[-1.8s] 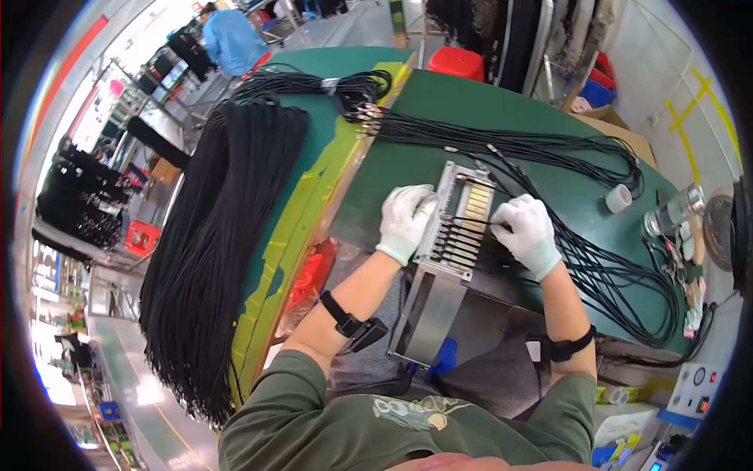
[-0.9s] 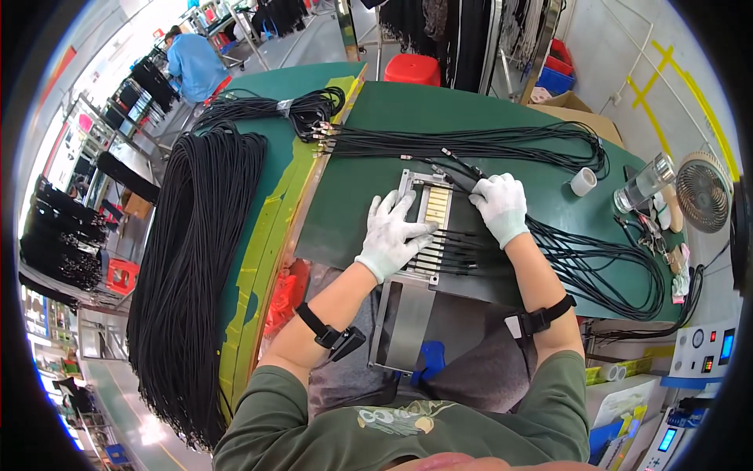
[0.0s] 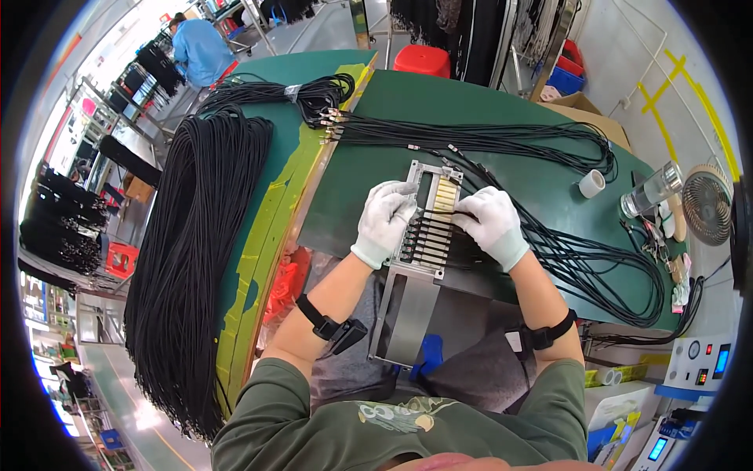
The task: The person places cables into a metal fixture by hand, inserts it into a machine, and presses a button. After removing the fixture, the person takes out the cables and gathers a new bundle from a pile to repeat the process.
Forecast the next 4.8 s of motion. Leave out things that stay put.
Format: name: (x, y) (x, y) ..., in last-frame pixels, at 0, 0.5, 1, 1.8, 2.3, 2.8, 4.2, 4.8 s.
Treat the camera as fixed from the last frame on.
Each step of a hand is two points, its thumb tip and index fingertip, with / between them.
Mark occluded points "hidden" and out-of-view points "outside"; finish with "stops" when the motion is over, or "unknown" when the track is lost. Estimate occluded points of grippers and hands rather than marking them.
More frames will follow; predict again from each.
black cable with metal plug: hidden hidden hidden (567, 241) (561, 245) (555, 247) stops
left hand: (413, 209)/(410, 206) (402, 200)/(399, 193) (410, 205)/(410, 194) (431, 231)/(435, 217) (426, 214)/(419, 207) (422, 214)/(420, 206) (411, 200)/(411, 196) (431, 221)/(432, 207)
right hand: (455, 219)/(459, 214) (468, 216)/(470, 212) (467, 213)/(471, 212) (487, 203)/(489, 198) (469, 221)/(469, 213) (455, 220)/(458, 213) stops

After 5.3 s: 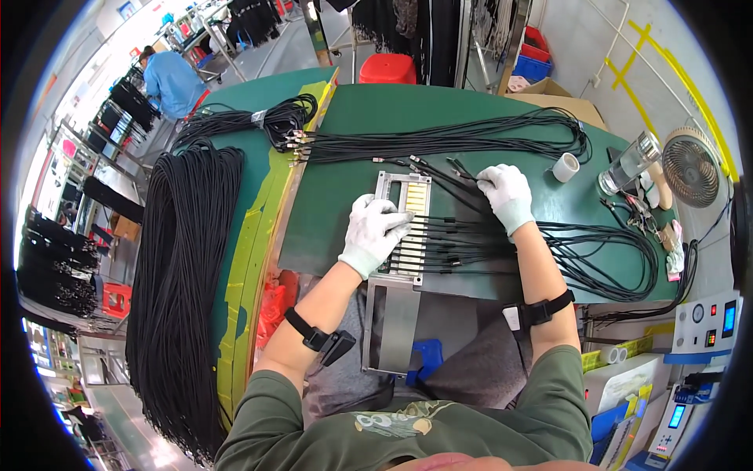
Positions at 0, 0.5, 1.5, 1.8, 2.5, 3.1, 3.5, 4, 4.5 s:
metal cable fixture with hinged lid: (399, 257) (404, 274) (404, 272) (405, 271) (407, 272) (416, 275) (418, 275) (408, 270) (406, 272)
black cable with metal plug: (555, 228) (532, 236) (535, 238) (533, 239) hidden hidden hidden hidden hidden
black cable with metal plug: hidden hidden hidden hidden (549, 235) (530, 247) (532, 245) (540, 241) (538, 239)
left hand: (405, 229)/(407, 219) (407, 226)/(400, 223) (385, 213)/(384, 206) (395, 220)/(396, 209) (413, 228)/(408, 217) (423, 225)/(418, 226) (425, 225)/(424, 218) (399, 213)/(392, 212) (385, 208)/(384, 204)
right hand: (480, 184)/(481, 179) (424, 232)/(424, 219) (437, 225)/(444, 225) (434, 228)/(444, 229) (467, 193)/(470, 189) (429, 234)/(437, 223) (432, 233)/(438, 224) (444, 216)/(446, 208) (445, 220)/(448, 216)

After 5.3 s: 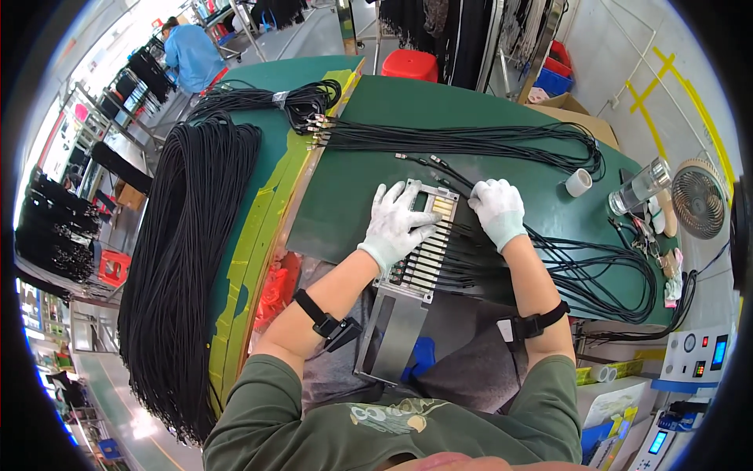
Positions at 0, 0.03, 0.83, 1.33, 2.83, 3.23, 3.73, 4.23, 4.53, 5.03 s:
black cable with metal plug: hidden hidden (539, 239) (539, 239) (560, 251) (542, 254) (548, 249) (547, 249) hidden hidden
black cable with metal plug: hidden hidden (544, 239) (544, 239) (544, 239) (544, 239) (544, 239) (544, 239) (544, 235) (519, 254)
left hand: (429, 230)/(433, 217) (429, 229)/(432, 217) (425, 217)/(416, 210) (402, 197)/(399, 189) (414, 201)/(411, 197) (426, 216)/(424, 213) (405, 195)/(400, 192) (412, 199)/(411, 188) (435, 224)/(438, 206) (405, 187)/(401, 177)
right hand: (469, 202)/(476, 197) (471, 200)/(477, 198) (426, 230)/(429, 216) (460, 212)/(462, 209) (469, 214)/(472, 206) (436, 221)/(441, 214) (458, 209)/(462, 207) (457, 210)/(461, 208) (469, 183)/(474, 169) (491, 202)/(489, 197)

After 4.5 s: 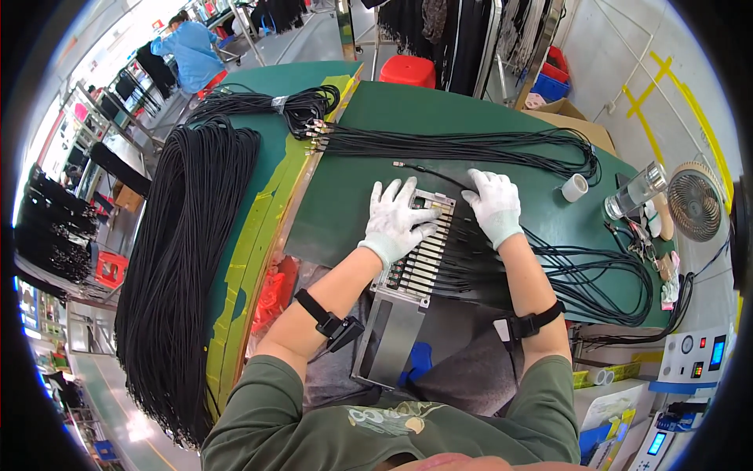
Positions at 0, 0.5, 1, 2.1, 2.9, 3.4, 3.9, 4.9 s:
metal cable fixture with hinged lid: (408, 272) (412, 267) (404, 273) (411, 268) (411, 266) (406, 273) (414, 247) (403, 225)
black cable with metal plug: (540, 240) (515, 259) (482, 266) (532, 251) hidden hidden hidden hidden
left hand: (432, 230)/(435, 212) (403, 192)/(399, 183) (428, 210)/(424, 203) (406, 202)/(404, 191) (408, 200)/(406, 190) (404, 202)/(407, 194) (401, 202)/(406, 195) (373, 192)/(378, 183)
right hand: (466, 189)/(471, 175) (488, 208)/(486, 202) (456, 214)/(456, 207) (459, 216)/(450, 208) (463, 270)/(451, 257) (397, 350)/(373, 341) (455, 235)/(457, 216) outside

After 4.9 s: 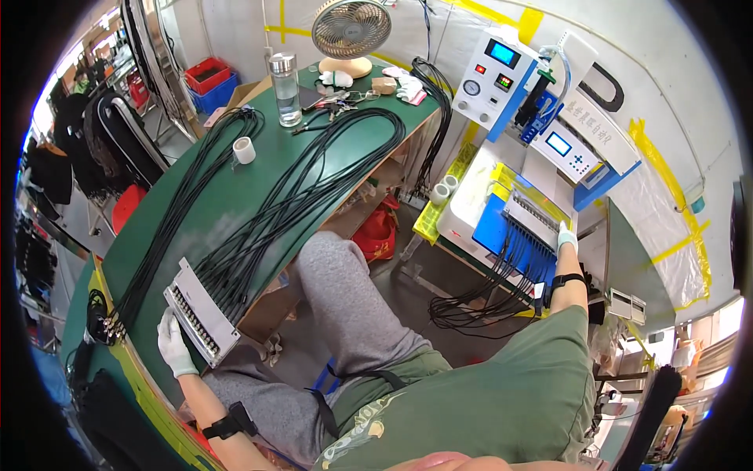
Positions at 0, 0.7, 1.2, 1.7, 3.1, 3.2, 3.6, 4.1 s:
metal cable fixture with hinged lid: (201, 311) (196, 317) (189, 309) (183, 296) (536, 216) (535, 216) stops
metal cable fixture with hinged lid: (535, 219) (355, 230) (235, 325) (240, 316) (188, 296) stops
left hand: (171, 318)/(168, 309) (282, 339)/(268, 300) (240, 352)/(230, 329) (244, 352)/(236, 329) (174, 321)/(175, 307) stops
right hand: (560, 222)/(568, 229) (380, 161)/(378, 170) (185, 266)/(179, 248) (179, 275)/(183, 257) (561, 217)/(561, 229) (559, 217)/(560, 229) (558, 220)/(562, 230) (560, 231)/(564, 239)

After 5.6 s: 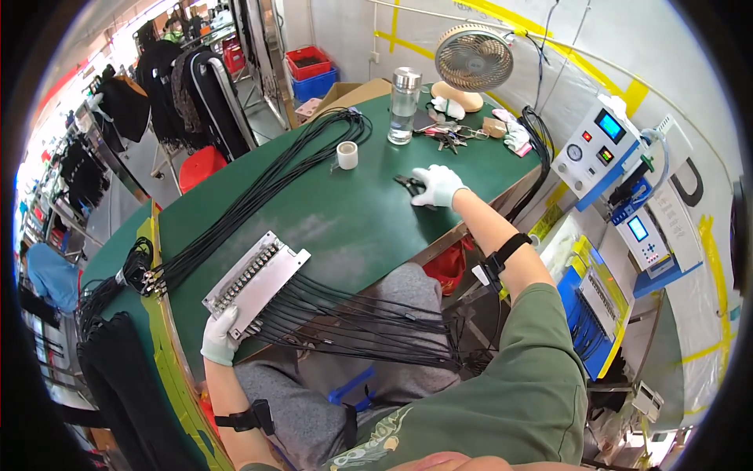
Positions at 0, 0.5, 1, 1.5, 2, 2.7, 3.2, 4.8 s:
small dark-handled pliers: (411, 185) (586, 253) (595, 282) stops
right hand: (414, 205)/(414, 176) (575, 262)/(581, 249) (593, 293)/(600, 277) (592, 293)/(598, 278) (593, 288)/(594, 283) (592, 293)/(599, 277) (591, 292)/(599, 279) (590, 286)/(594, 280)

